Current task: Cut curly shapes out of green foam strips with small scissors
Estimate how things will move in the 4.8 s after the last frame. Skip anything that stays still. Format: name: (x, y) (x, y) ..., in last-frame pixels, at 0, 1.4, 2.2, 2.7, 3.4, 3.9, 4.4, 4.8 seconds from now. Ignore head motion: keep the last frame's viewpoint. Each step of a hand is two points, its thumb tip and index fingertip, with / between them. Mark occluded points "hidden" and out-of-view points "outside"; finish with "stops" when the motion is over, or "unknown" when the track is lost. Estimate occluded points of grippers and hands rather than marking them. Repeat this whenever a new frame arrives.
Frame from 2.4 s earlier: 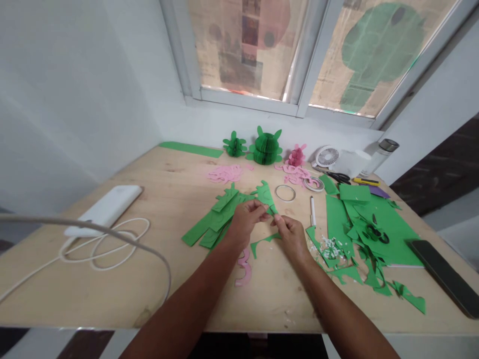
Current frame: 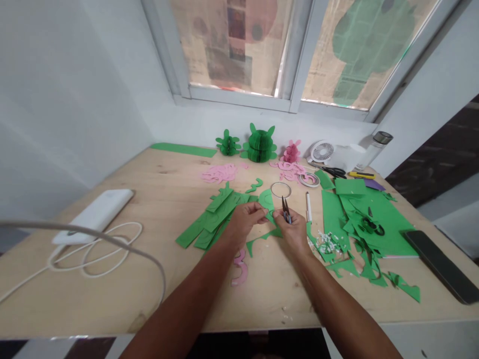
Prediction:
small black scissors: (286, 211) (278, 209) (289, 209) (287, 208) (278, 211) (270, 216) stops
green foam piece with curved edges: (266, 202) (259, 198) (272, 212) (271, 209) (263, 201) stops
left hand: (269, 210)/(263, 215) (263, 204)/(258, 206) (272, 212)/(269, 217) (271, 212)/(265, 215) (264, 207)/(258, 209) stops
right hand: (274, 212)/(275, 220) (274, 212)/(271, 214) (277, 209)/(279, 214) (275, 210)/(278, 215) (280, 204)/(271, 216) (271, 209)/(265, 224) stops

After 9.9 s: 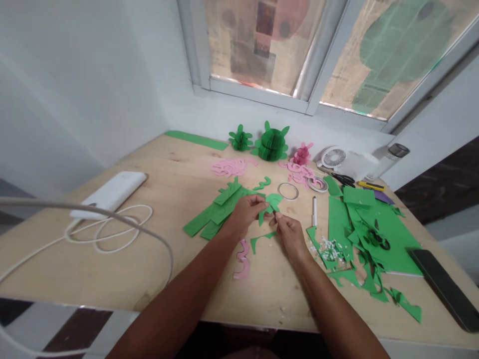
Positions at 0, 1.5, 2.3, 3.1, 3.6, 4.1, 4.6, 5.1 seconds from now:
right hand: (276, 212)/(271, 228) (278, 213)/(273, 227) (278, 213)/(271, 227) (279, 213)/(274, 228) (280, 211)/(278, 229) stops

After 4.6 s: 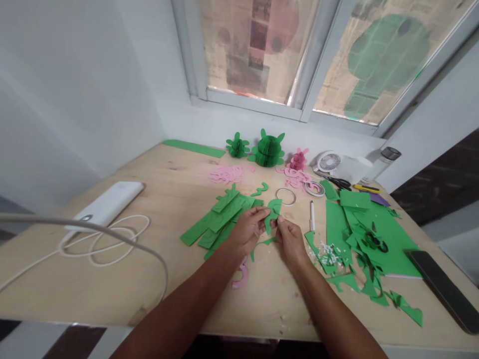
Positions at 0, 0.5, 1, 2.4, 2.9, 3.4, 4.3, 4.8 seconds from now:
small black scissors: (275, 223) (275, 224) (275, 225) (274, 224) (286, 212) (293, 215) (292, 216) (280, 224)
green foam piece with curved edges: (274, 210) (275, 211) (274, 212) (273, 210) (267, 208) (275, 218) (275, 215) (266, 204)
right hand: (278, 217)/(280, 236) (279, 217)/(278, 234) (279, 217)/(276, 233) (278, 217)/(273, 233) (286, 212)/(277, 220) (281, 217)/(283, 222) (283, 216)/(282, 222) (285, 214)/(272, 227)

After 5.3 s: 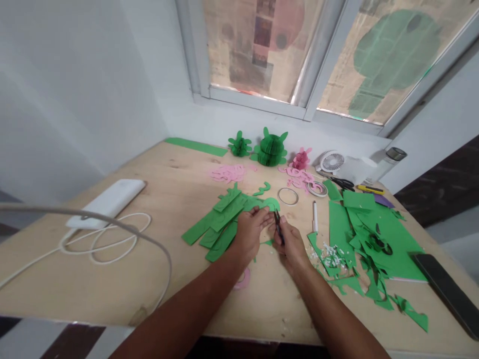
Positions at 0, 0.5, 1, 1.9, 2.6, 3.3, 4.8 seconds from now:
left hand: (273, 209)/(264, 212) (277, 211)/(270, 216) (277, 213)/(273, 215) (278, 213)/(273, 216) (278, 212)/(273, 216) (278, 213)/(272, 216) (275, 213)/(268, 216)

